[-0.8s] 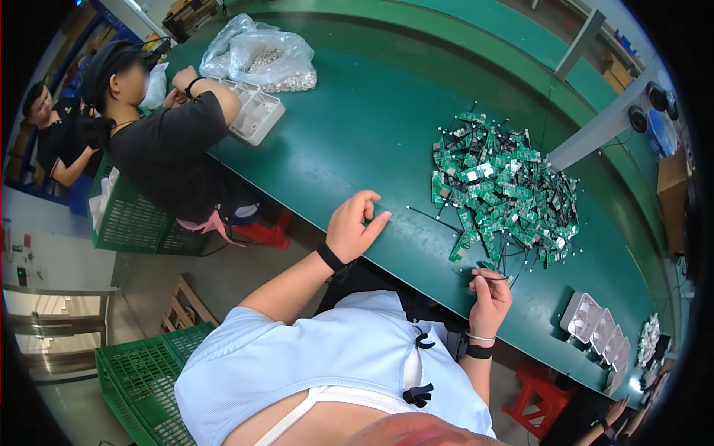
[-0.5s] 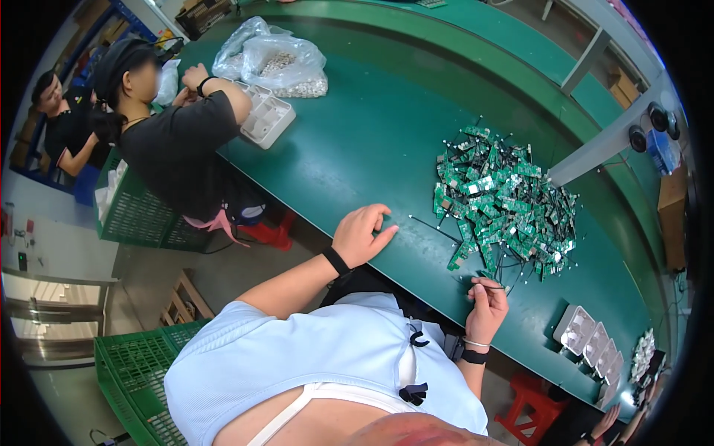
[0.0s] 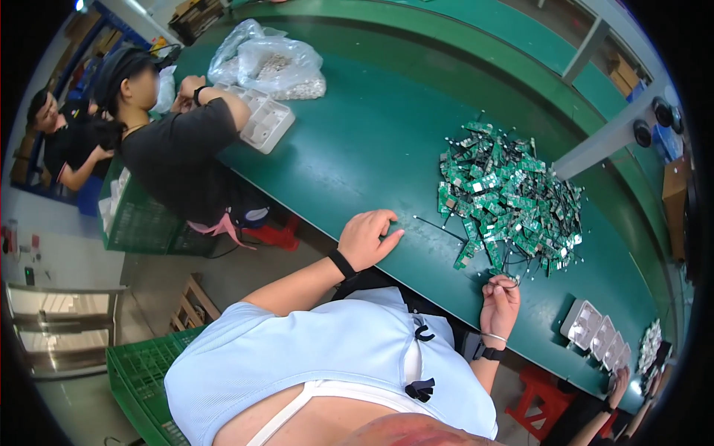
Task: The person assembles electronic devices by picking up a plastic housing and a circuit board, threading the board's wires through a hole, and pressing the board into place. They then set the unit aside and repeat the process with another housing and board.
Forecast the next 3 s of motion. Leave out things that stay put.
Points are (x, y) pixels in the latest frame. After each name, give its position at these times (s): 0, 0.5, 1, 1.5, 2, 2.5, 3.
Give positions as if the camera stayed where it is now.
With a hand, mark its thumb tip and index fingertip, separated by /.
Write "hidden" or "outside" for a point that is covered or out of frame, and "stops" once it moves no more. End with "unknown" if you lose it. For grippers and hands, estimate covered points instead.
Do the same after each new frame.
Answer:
small green circuit board with black wire: (494, 279) (490, 277) (493, 273) (491, 264) (487, 256) (495, 268) (494, 278)
left hand: (398, 232)/(391, 220) (387, 233)/(382, 222) (387, 226)/(383, 215) (386, 215)/(380, 208) (388, 213)/(381, 211) (402, 226)/(394, 226) (404, 235)/(395, 232)
right hand: (496, 286)/(499, 282) (490, 286)/(493, 282) (492, 277)/(495, 273) (492, 266)/(494, 262) (488, 261)/(489, 255) (500, 272)/(502, 265) (500, 281)/(503, 276)

